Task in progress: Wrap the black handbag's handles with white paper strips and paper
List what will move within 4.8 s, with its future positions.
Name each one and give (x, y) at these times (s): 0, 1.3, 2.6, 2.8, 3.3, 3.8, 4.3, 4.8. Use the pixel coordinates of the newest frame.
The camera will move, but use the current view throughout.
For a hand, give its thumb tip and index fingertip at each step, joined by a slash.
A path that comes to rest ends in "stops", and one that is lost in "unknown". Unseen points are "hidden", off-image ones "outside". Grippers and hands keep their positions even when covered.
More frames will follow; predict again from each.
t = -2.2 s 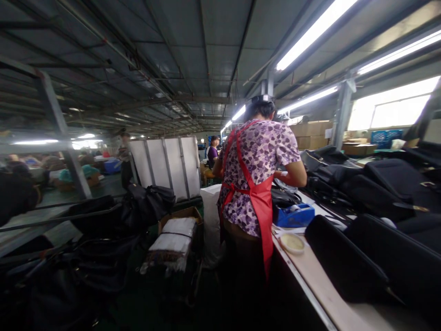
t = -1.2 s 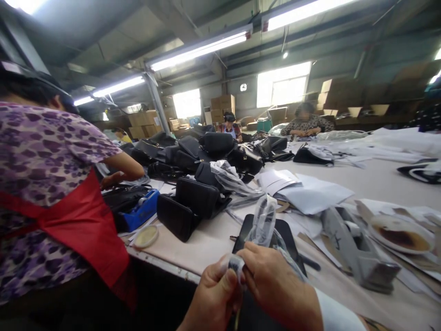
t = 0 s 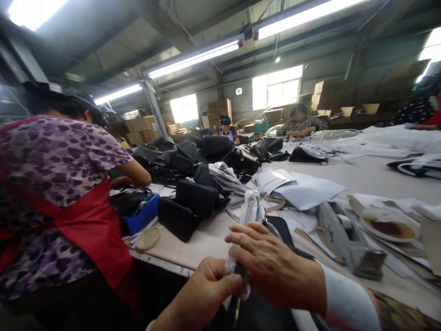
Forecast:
black handbag with plastic-wrapped straps: (262, 285) (262, 282) (259, 275) (258, 274) (257, 270) (255, 269) (259, 270) (263, 265)
left hand: (246, 280)/(247, 301) (243, 271)/(242, 298) (230, 253)/(238, 265) (230, 257)/(236, 272) (246, 273)/(252, 259) (254, 281)/(261, 280) (247, 260)/(249, 272) (249, 271)/(252, 295)
right hand: (241, 271)/(234, 261) (248, 269)/(248, 274) (249, 247)/(240, 229) (250, 245)/(238, 238) (248, 255)/(252, 274) (251, 267)/(248, 276) (254, 274)/(253, 286) (245, 268)/(234, 257)

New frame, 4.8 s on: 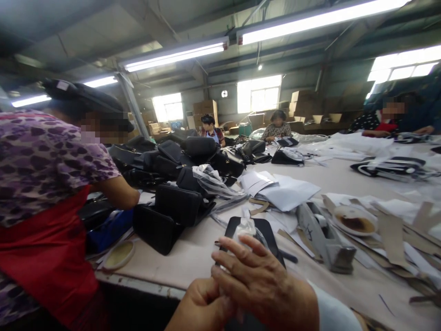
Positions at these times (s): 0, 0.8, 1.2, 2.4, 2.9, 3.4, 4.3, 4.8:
black handbag with plastic-wrapped straps: (248, 283) (244, 285) (235, 283) (239, 284) (240, 290) (245, 287) (249, 291) (246, 285)
left hand: (233, 295)/(237, 321) (211, 184)/(209, 190) (197, 183)/(195, 189) (218, 252)/(220, 270) (233, 281)/(237, 285) (237, 257)/(233, 276) (235, 282)/(227, 299) (228, 262)/(224, 275)
right hand: (229, 290)/(217, 278) (237, 234)/(231, 235) unknown

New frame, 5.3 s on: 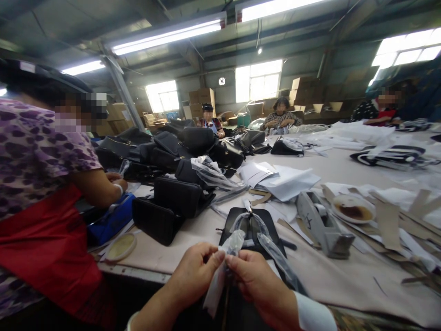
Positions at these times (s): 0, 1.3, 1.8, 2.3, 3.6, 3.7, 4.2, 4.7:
black handbag with plastic-wrapped straps: (248, 270) (249, 275) (249, 275) (250, 276) (251, 276) (251, 277) stops
left hand: (228, 255)/(226, 262) (223, 266)/(216, 261) (223, 269)/(215, 272) (229, 270)/(224, 268) (238, 267)/(236, 280) (240, 267)/(238, 281) (238, 272)/(235, 285) (239, 293)/(239, 295)
right hand: (221, 256)/(230, 267) (239, 243)/(250, 253) (238, 252)/(249, 264) (227, 283)/(218, 286) (232, 293)/(227, 305) (234, 295)/(232, 308) (248, 265)/(242, 266) (245, 284)/(249, 283)

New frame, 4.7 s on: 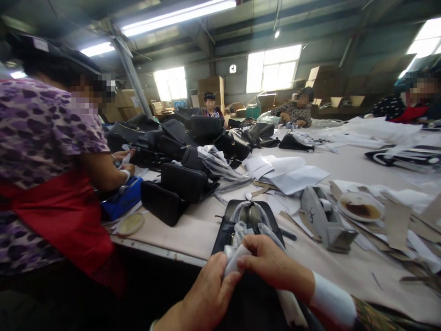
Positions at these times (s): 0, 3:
black handbag with plastic-wrapped straps: (248, 263) (246, 224)
right hand: (243, 264)/(247, 263) (375, 267)/(370, 272)

